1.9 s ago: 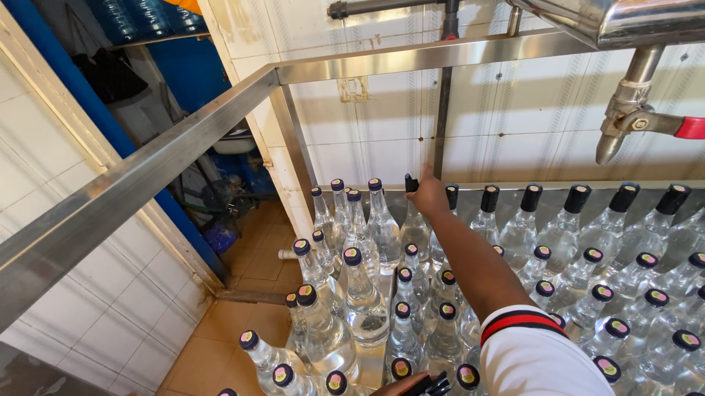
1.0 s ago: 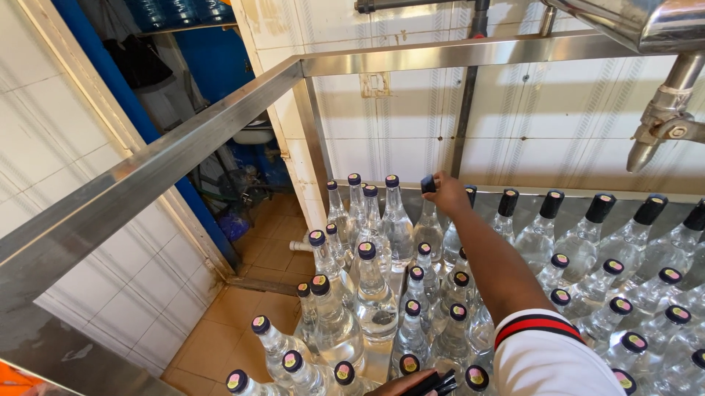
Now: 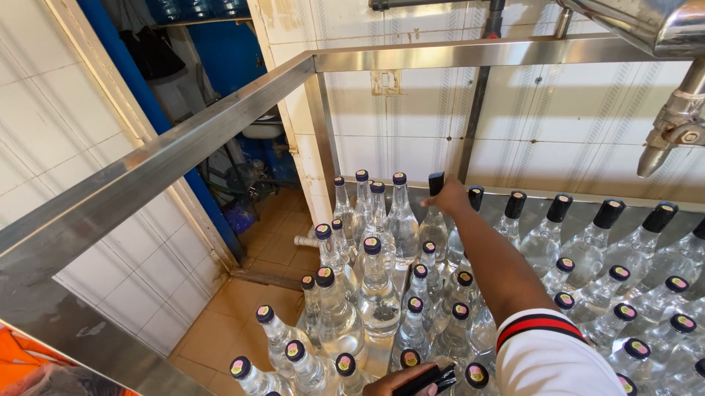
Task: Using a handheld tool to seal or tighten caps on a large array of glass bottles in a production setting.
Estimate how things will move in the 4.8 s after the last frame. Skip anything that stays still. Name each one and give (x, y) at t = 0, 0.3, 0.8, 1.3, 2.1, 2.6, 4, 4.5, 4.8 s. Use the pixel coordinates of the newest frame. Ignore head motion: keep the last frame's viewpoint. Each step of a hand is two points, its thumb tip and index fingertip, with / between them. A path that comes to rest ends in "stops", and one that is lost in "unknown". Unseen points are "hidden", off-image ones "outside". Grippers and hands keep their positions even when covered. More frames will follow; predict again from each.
stack of black shrink sleeves: (425, 382) (425, 380) (416, 374) (371, 351) (372, 349) (356, 357) (372, 357) (391, 355) (385, 364)
black shrink sleeve: (436, 184) (436, 184) (436, 200) stops
black shrink sleeve: hidden hidden hidden (392, 329) (419, 321) (420, 289) hidden hidden hidden
black shrink sleeve: hidden hidden hidden hidden hidden hidden (391, 339) (423, 350) (419, 341)
left hand: (438, 382)/(438, 362) (438, 382)/(435, 360) (428, 374)/(424, 353) (379, 346)/(382, 334) (380, 361)/(375, 331) (358, 362)/(359, 355) (381, 361)/(380, 348) (401, 367)/(400, 347) (397, 369)/(395, 346)
right hand: (420, 204)/(444, 182) (430, 197)/(439, 188) (440, 209)/(442, 211) (400, 355)/(402, 327) (449, 332)/(424, 326) (433, 287)/(428, 288) (402, 358)/(402, 331) (434, 326)/(415, 331) (438, 327)/(432, 317)

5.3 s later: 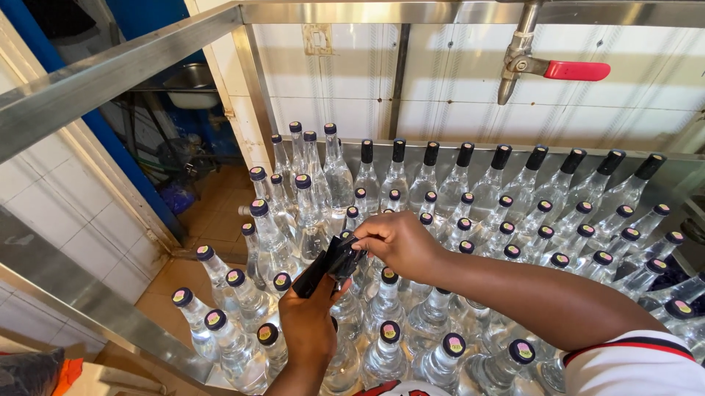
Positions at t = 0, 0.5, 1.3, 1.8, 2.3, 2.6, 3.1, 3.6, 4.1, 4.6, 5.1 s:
stack of black shrink sleeves: (319, 270) (311, 266) (314, 274) (314, 277) (312, 277) (304, 276) (322, 271) (314, 273) (308, 283) stops
black shrink sleeve: (345, 256) (357, 236) (346, 214) (348, 218) stops
black shrink sleeve: hidden hidden hidden hidden hidden hidden (347, 256) (370, 198) (363, 189) (362, 186) (369, 187)
left hand: (331, 271)/(331, 262) (315, 267)/(313, 259) (315, 275)/(315, 269) (316, 278)/(315, 272) (313, 280)/(313, 274) (306, 279)/(306, 275) (332, 278)/(334, 270) (320, 272)/(317, 265) (310, 282)/(307, 278) stops
right hand: (354, 242)/(350, 246) (377, 223)/(363, 226) (342, 206)/(333, 190) (349, 223)/(348, 202) (355, 228)/(348, 223) (331, 203)/(330, 211) (351, 242)/(338, 228) (380, 184)/(373, 190) (367, 185)/(364, 182) stops

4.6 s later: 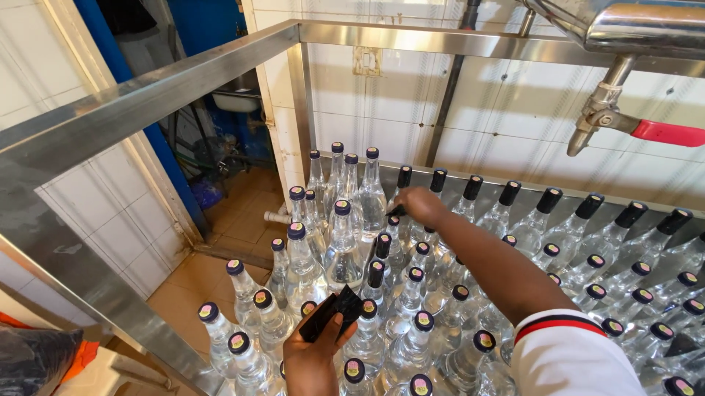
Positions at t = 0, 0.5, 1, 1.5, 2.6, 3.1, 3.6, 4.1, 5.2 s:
stack of black shrink sleeves: (332, 314) (331, 315) (361, 319) (402, 357) outside outside outside (358, 318) (353, 331)
black shrink sleeve: (395, 211) (402, 213) (371, 244) (424, 324) outside outside (438, 385) (416, 220) (383, 216)
left hand: (336, 314)/(333, 306) (336, 315)/(332, 305) (368, 322)/(360, 291) (406, 364)/(417, 331) outside outside outside (366, 318)/(364, 317) (345, 339)/(350, 319)
right hand: (406, 207)/(394, 205) (404, 209)/(399, 203) (389, 228)/(390, 231) (444, 325)/(439, 331) outside outside outside/(457, 388) (428, 217)/(430, 226) (392, 230)/(388, 224)

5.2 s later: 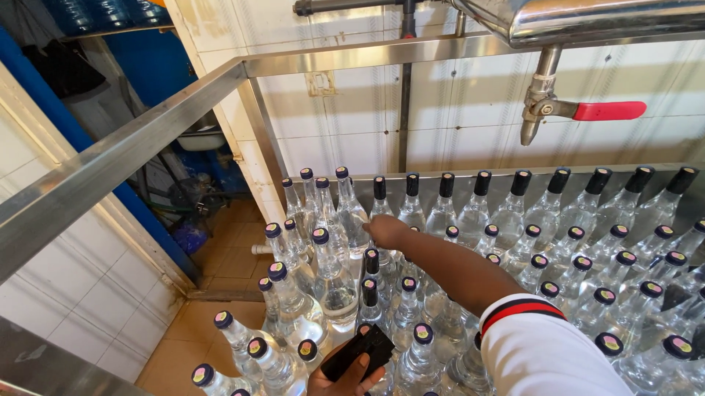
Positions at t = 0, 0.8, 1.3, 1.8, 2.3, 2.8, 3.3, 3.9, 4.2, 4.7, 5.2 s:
stack of black shrink sleeves: (359, 353) (370, 319) (376, 330) (372, 330) (353, 322) (340, 328) (337, 330) (334, 331) (335, 332) (339, 333) (345, 337)
black shrink sleeve: (368, 228) (377, 239) stops
black shrink sleeve: hidden (393, 303) (407, 316) (411, 322) (413, 274) (421, 266) (416, 270) (413, 271) (406, 274) (407, 280) (404, 287)
left hand: (353, 363)/(355, 341) (377, 324)/(379, 308) (390, 333)/(385, 315) (386, 338)/(379, 309) (359, 323)/(354, 308) (344, 328)/(341, 313) (342, 328)/(339, 313) (340, 330)/(334, 315) (342, 331)/(336, 316) (345, 333)/(340, 317) (350, 336)/(345, 319)
right hand: (380, 240)/(374, 235) (394, 301)/(412, 306) (417, 313)/(424, 317) (439, 310)/(417, 312) (421, 272)/(417, 266) (428, 265)/(422, 258) (425, 266)/(416, 260) (421, 259)/(415, 257) (405, 272)/(398, 263) (410, 290)/(400, 282) (407, 298)/(396, 288)

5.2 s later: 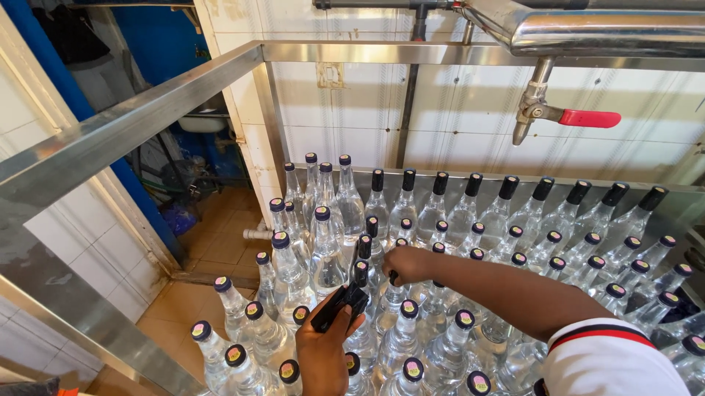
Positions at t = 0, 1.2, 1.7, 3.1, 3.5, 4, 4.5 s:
stack of black shrink sleeves: (339, 308) (360, 301) (351, 301) (355, 308) (357, 305) (364, 302) (383, 342)
black shrink sleeve: hidden (389, 294) (415, 241) (389, 248) (393, 253) (405, 250) (405, 250)
black shrink sleeve: hidden hidden hidden hidden hidden (385, 297) (418, 343)
left hand: (344, 306)/(340, 292) (373, 306)/(370, 289) (356, 303)/(351, 288) (361, 308)/(353, 297) (363, 304)/(359, 295) (374, 303)/(374, 290) (393, 350)/(390, 331)
right hand: (396, 286)/(386, 276) (398, 281)/(396, 284) (425, 234)/(416, 233) (394, 260)/(399, 255) (401, 255)/(389, 253) (387, 283)/(382, 289) (410, 352)/(413, 344)

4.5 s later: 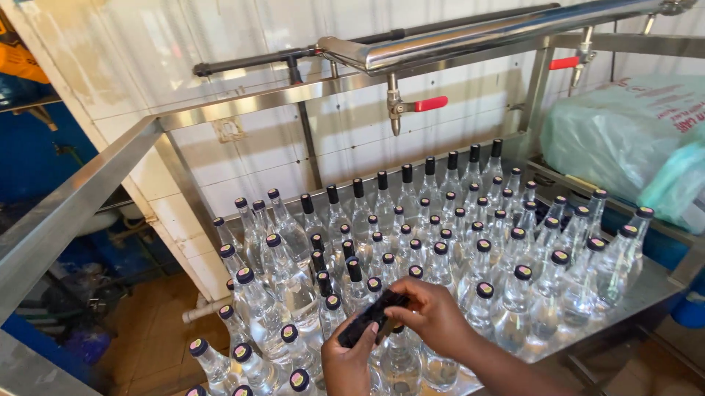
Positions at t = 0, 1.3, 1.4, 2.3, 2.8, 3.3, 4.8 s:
stack of black shrink sleeves: (363, 323) (357, 306) (354, 304) (348, 326) (349, 325) (346, 328) (447, 343)
black shrink sleeve: (390, 307) (374, 226) (361, 226) (343, 232) (332, 242) (334, 245) (388, 230)
left hand: (374, 324)/(366, 313) (363, 303)/(361, 308) (361, 301)/(358, 306) (356, 320)/(341, 325) (357, 318)/(342, 325) (355, 322)/(340, 326) (462, 343)/(453, 318)
right hand: (386, 314)/(387, 306) (379, 224)/(373, 220) (365, 219)/(360, 224) (333, 234)/(321, 231) (332, 249)/(324, 231) (342, 247)/(339, 246) (492, 326)/(488, 331)

